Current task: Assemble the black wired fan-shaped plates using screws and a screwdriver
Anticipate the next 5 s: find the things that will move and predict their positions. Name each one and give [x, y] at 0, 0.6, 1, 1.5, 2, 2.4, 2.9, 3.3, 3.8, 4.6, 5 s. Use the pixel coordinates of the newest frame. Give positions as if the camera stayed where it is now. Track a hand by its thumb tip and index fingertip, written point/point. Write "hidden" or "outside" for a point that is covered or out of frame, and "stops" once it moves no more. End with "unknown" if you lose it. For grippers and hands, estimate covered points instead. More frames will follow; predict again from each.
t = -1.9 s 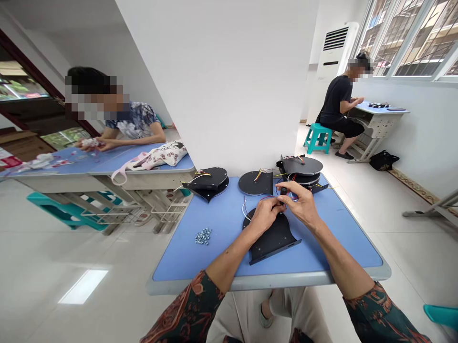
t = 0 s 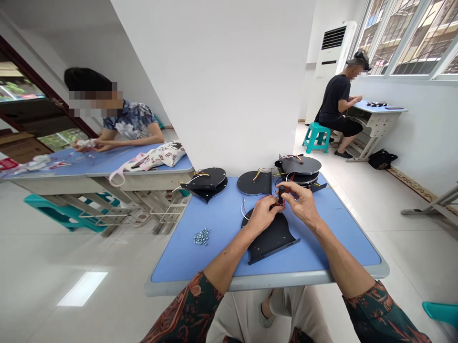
black-handled screwdriver: [281, 195] [281, 195] [281, 195] [292, 187] [302, 183] [297, 185] [295, 186] [299, 184] [292, 188] [285, 192] [284, 194]
left hand: [282, 206]/[282, 211] [282, 208]/[281, 211] [279, 211]/[283, 210] [280, 210]/[282, 210] [276, 200]/[280, 203] [204, 218]/[206, 221] [212, 233]/[215, 234] [263, 249]/[271, 244] [242, 250]/[262, 251] [275, 207]/[283, 204] [276, 211]/[283, 208]
right hand: [280, 192]/[276, 188] [280, 192]/[276, 187] [277, 195]/[274, 186] [291, 186]/[290, 177] [299, 180]/[301, 172] [294, 183]/[295, 174] [295, 183]/[295, 175] [298, 181]/[298, 174] [290, 187]/[290, 179] [284, 190]/[283, 183] [284, 191]/[282, 184]

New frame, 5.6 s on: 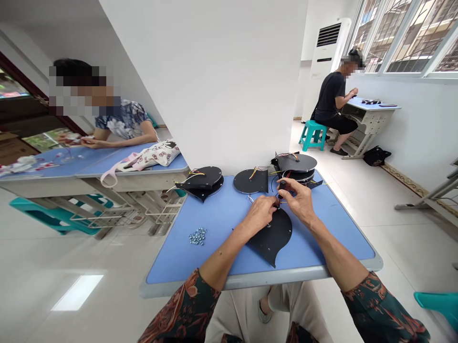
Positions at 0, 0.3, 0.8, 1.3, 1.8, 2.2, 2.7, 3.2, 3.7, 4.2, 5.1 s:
left hand: [274, 209]/[279, 207] [278, 207]/[281, 209] [280, 205]/[281, 210] [281, 205]/[280, 209] [281, 206]/[281, 210] [281, 205]/[280, 211] [282, 206]/[280, 212] [282, 206]/[280, 213] [282, 205]/[281, 213] [281, 209]/[283, 211] [284, 206]/[280, 210]

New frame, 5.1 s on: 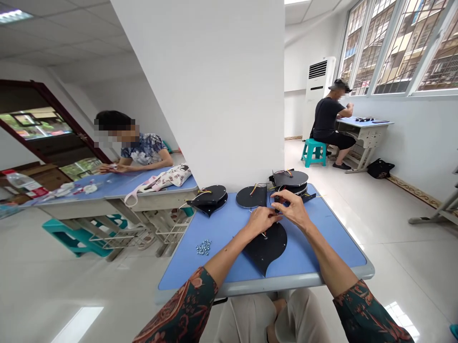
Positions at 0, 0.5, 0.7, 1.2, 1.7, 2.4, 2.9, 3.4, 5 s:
black-handled screwdriver: [277, 202] [277, 202] [277, 202] [282, 197] [286, 194] [283, 200] [292, 221] [290, 228] [271, 215]
black fan-shaped wired plate: [266, 245] [265, 246] [266, 245] [267, 244] [266, 242] [266, 242] [266, 242] [263, 239] [246, 191]
left hand: [280, 217]/[277, 222] [277, 224]/[278, 223] [277, 221]/[278, 222] [278, 223]/[278, 221] [258, 221]/[260, 220] [199, 245]/[201, 245] [227, 255]/[227, 249] [250, 243]/[246, 236] [238, 188]/[239, 189]
right hand: [271, 202]/[270, 198] [277, 200]/[272, 194] [274, 200]/[272, 193] [280, 196]/[278, 190] [284, 192]/[285, 185] [283, 192]/[283, 187] [284, 226]/[290, 228] [279, 236]/[287, 234] [255, 208]/[258, 205]

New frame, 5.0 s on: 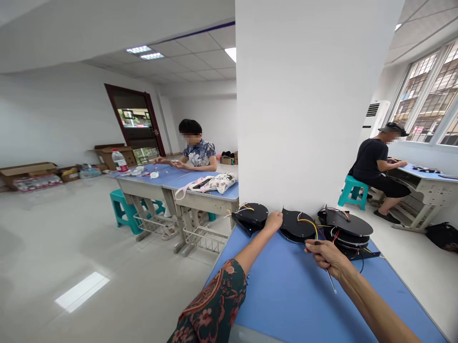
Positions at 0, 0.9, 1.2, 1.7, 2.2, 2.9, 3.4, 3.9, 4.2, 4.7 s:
black-handled screwdriver: [323, 263] [371, 314] [376, 289] [365, 270] [352, 255] [356, 255] [348, 254] [346, 254] [339, 250] [339, 254]
black fan-shaped wired plate: [251, 213] [254, 201] [279, 234] [303, 278] [304, 275] [300, 275] stops
left hand: [284, 217]/[285, 217] [248, 213]/[251, 214] [269, 254]/[267, 261] [293, 293]/[290, 308] [282, 270]/[287, 278] [315, 267]/[328, 264] [316, 275]/[330, 265] [318, 275]/[331, 266] [323, 272]/[332, 269] [328, 267]/[333, 270]
right hand: [303, 246]/[307, 244] [345, 273]/[341, 268] [373, 256]/[361, 259] [372, 242]/[357, 247] [358, 238]/[348, 245] [361, 244]/[351, 248] [355, 241]/[344, 248] [353, 240]/[342, 248] [340, 235]/[333, 244] [341, 241]/[327, 242]

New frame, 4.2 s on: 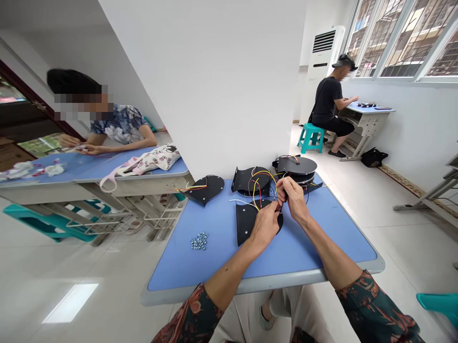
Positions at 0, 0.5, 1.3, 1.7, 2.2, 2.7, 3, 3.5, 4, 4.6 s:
left hand: [276, 213]/[283, 208] [280, 208]/[285, 209] stops
right hand: [283, 178]/[279, 188] [283, 184]/[274, 188] [280, 185]/[281, 185] [280, 187]/[281, 190] [281, 188]/[281, 190] [280, 191]/[276, 192] [279, 191]/[276, 189] [276, 192]/[277, 193] [280, 191]/[277, 197] [280, 190]/[276, 193]

